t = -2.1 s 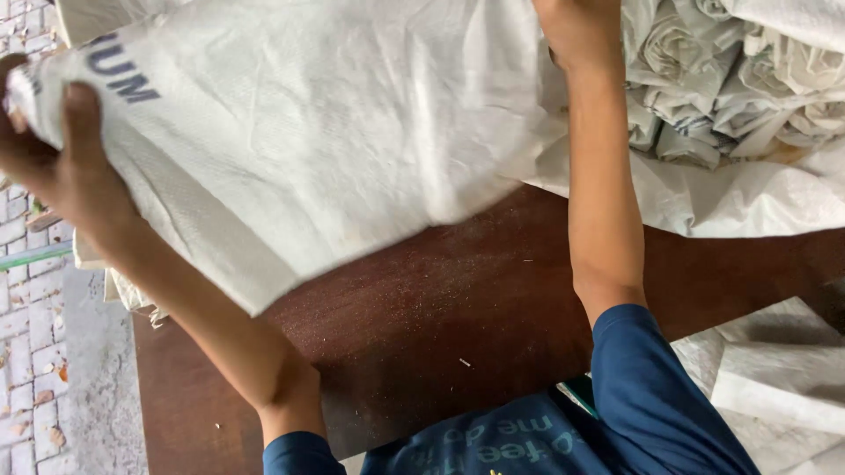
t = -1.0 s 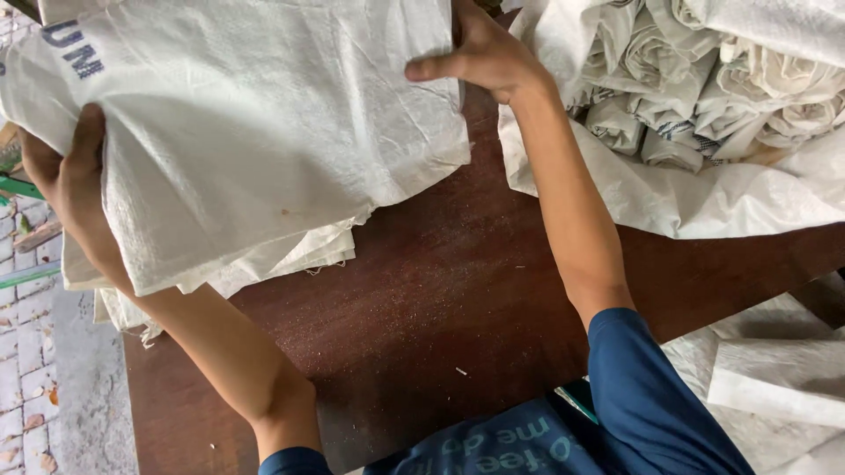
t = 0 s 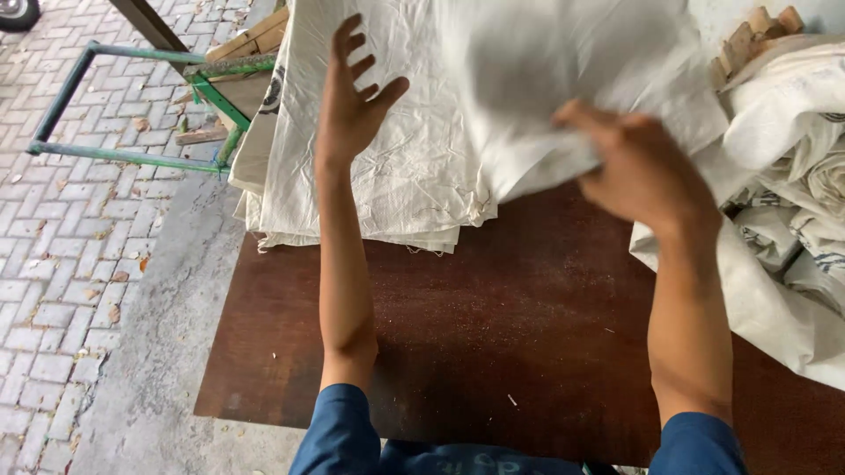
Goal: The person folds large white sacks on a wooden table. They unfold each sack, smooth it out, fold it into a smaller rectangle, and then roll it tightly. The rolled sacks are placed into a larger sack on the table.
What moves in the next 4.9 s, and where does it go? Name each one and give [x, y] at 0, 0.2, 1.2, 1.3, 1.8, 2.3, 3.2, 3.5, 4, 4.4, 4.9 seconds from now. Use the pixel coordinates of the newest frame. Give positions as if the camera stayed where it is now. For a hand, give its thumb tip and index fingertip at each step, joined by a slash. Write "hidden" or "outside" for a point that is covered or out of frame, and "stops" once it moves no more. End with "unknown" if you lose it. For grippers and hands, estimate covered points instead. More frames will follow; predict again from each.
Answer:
white sack with dark lettering: [574, 86] [508, 143] [516, 137] [512, 133] [581, 208] [558, 196] [549, 175] [545, 182] [551, 178] stops
left hand: [407, 82]/[360, 17] [412, 87]/[389, 32] [451, 197]/[481, 171] [452, 214]/[480, 174] [476, 300]/[494, 259] [501, 278]/[492, 252] [495, 234]/[511, 193] [498, 251]/[495, 202] [515, 236]/[515, 173] [519, 218]/[510, 174] [527, 223]/[526, 152]
right hand: [588, 158]/[559, 121] [532, 219]/[497, 176] [537, 219]/[532, 188] [536, 224]/[528, 204] [551, 308]/[542, 285] [526, 312]/[525, 255] [524, 258]/[535, 209] [514, 260]/[532, 198] [532, 232]/[542, 192] [528, 223]/[546, 170] [544, 221]/[549, 182]

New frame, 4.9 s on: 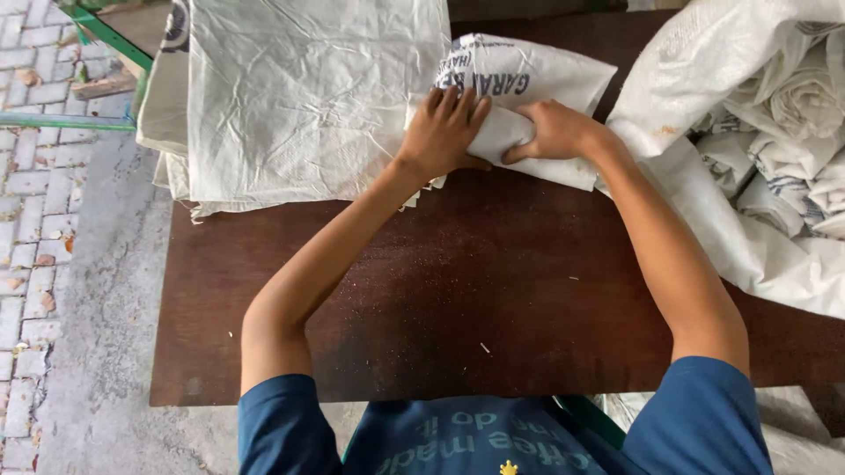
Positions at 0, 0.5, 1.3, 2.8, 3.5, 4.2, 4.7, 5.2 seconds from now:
white sack with dark lettering: [512, 116] [515, 108] [524, 132] [526, 129] [530, 146] [526, 147] [554, 191] [774, 264]
left hand: [489, 170]/[482, 91] [495, 156]/[473, 99] [494, 148]/[510, 102] [505, 155]/[504, 81] [504, 174]/[500, 100] [500, 174]/[505, 103] [512, 175]/[542, 132] [710, 235]/[778, 156]
right hand: [506, 166]/[509, 124] [501, 165]/[525, 95] [509, 180]/[537, 115] [511, 167]/[553, 111] [535, 191]/[555, 114] [527, 184]/[556, 130] [580, 259]/[606, 174] [775, 355]/[833, 309]

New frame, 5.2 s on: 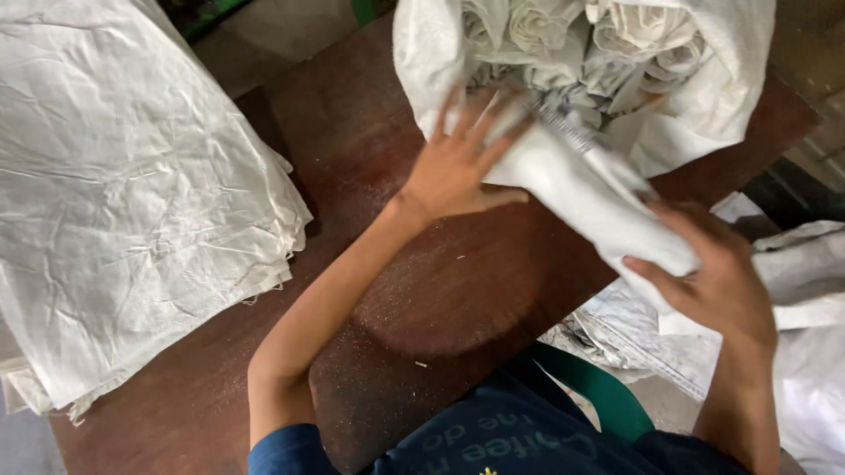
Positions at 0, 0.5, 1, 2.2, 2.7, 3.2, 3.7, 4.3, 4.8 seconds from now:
white sack with dark lettering: [588, 191] [523, 87] [500, 75] [534, 123] [538, 121] [526, 121] [529, 107] [495, 138] [495, 138]
plain white woven sack: [125, 198] [125, 198] [125, 198] [125, 198] [125, 198] [125, 198] [125, 198] [125, 198] [177, 215]
left hand: [529, 194]/[527, 116] [436, 115]/[414, 82] [431, 113]/[398, 105] [462, 159]/[453, 137] [463, 171]/[451, 145] [454, 173]/[447, 165] [466, 172]/[457, 158] [106, 187]/[88, 176] [29, 239]/outside
right hand: [627, 266]/[644, 207] [590, 147]/[588, 93] [564, 115]/[573, 79] [479, 155]/[497, 67] [462, 125]/[472, 81] [489, 145]/[491, 78] [516, 118]/[511, 81] [275, 144]/[254, 115] [246, 134]/[252, 75]

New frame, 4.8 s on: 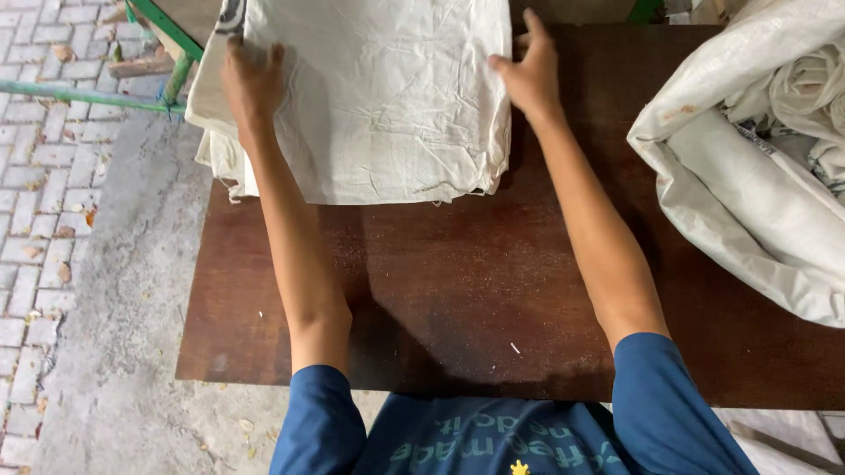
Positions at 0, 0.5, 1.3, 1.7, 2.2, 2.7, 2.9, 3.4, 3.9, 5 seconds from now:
plain white woven sack: [385, 95] [387, 102] [412, 112] [412, 114] [439, 96] [442, 93] [447, 89] [425, 82] [433, 75] outside
left hand: [276, 45]/[243, 33] [275, 28]/[279, 19] [312, 26]/outside [293, 24]/[296, 2] [275, 10]/outside [306, 76]/[272, 9] [293, 56]/[266, 29] outside [273, 14]/outside [359, 55]/outside
right hand: [487, 59]/[527, 10] [484, 68]/[502, 32] [479, 73]/[480, 47] [496, 47]/[482, 31] outside [572, 71]/outside [580, 60]/outside outside outside [547, 42]/[527, 27]

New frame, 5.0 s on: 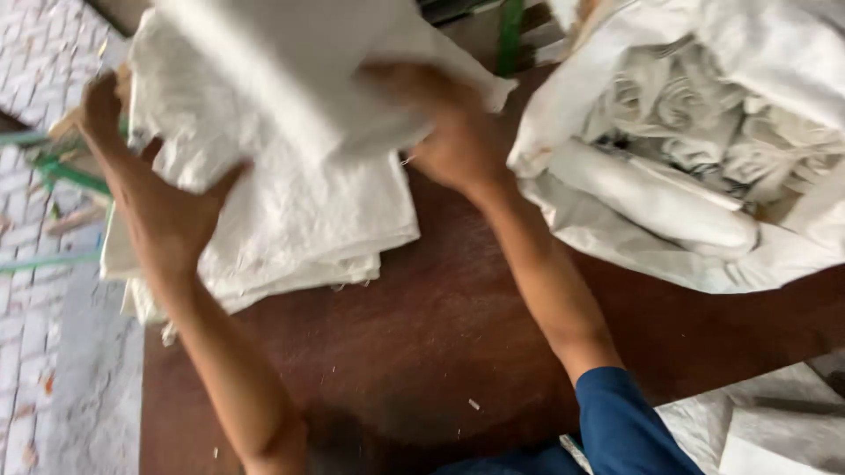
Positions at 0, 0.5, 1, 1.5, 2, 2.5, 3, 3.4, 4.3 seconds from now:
plain white woven sack: [330, 66] [352, 138] [352, 132] [349, 129] [391, 149] [395, 141] [405, 149] [400, 177] [391, 193]
left hand: [251, 163]/[107, 88] [305, 220]/[308, 197] [293, 234]/[285, 209] [299, 249]/[306, 224] [359, 257]/[342, 208] [369, 254]/[360, 196] [374, 231]/[368, 204] [370, 235]/[353, 217] [384, 262]/[366, 237]
right hand: [408, 110]/[384, 105] [379, 201]/[364, 187] [369, 204]/[356, 174] [392, 198]/[380, 192] [399, 214]/[384, 206] [417, 230]/[380, 197] [410, 225]/[388, 194] [414, 246]/[385, 197] [423, 250]/[386, 205]

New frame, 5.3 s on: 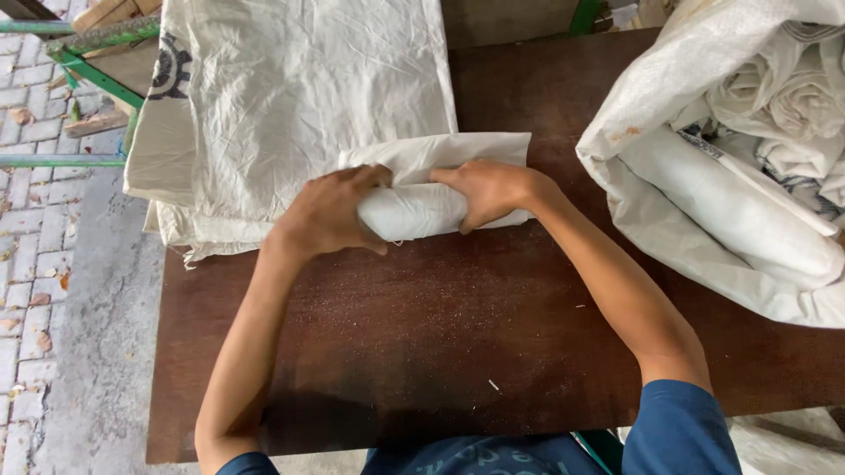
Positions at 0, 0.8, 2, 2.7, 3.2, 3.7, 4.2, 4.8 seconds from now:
plain white woven sack: [422, 195] [425, 200] [426, 179] [429, 161] stops
left hand: [384, 253]/[388, 181] [392, 244]/[414, 179] [398, 221]/[391, 149] [435, 189]/[393, 139] [429, 194]/[390, 134] [432, 191]/[398, 124] stops
right hand: [472, 234]/[435, 182] [471, 237]/[427, 168] [455, 214]/[417, 148] [436, 194]/[434, 134] [444, 196]/[451, 129] [441, 192]/[454, 126] [442, 194]/[452, 127] [449, 198]/[471, 135]

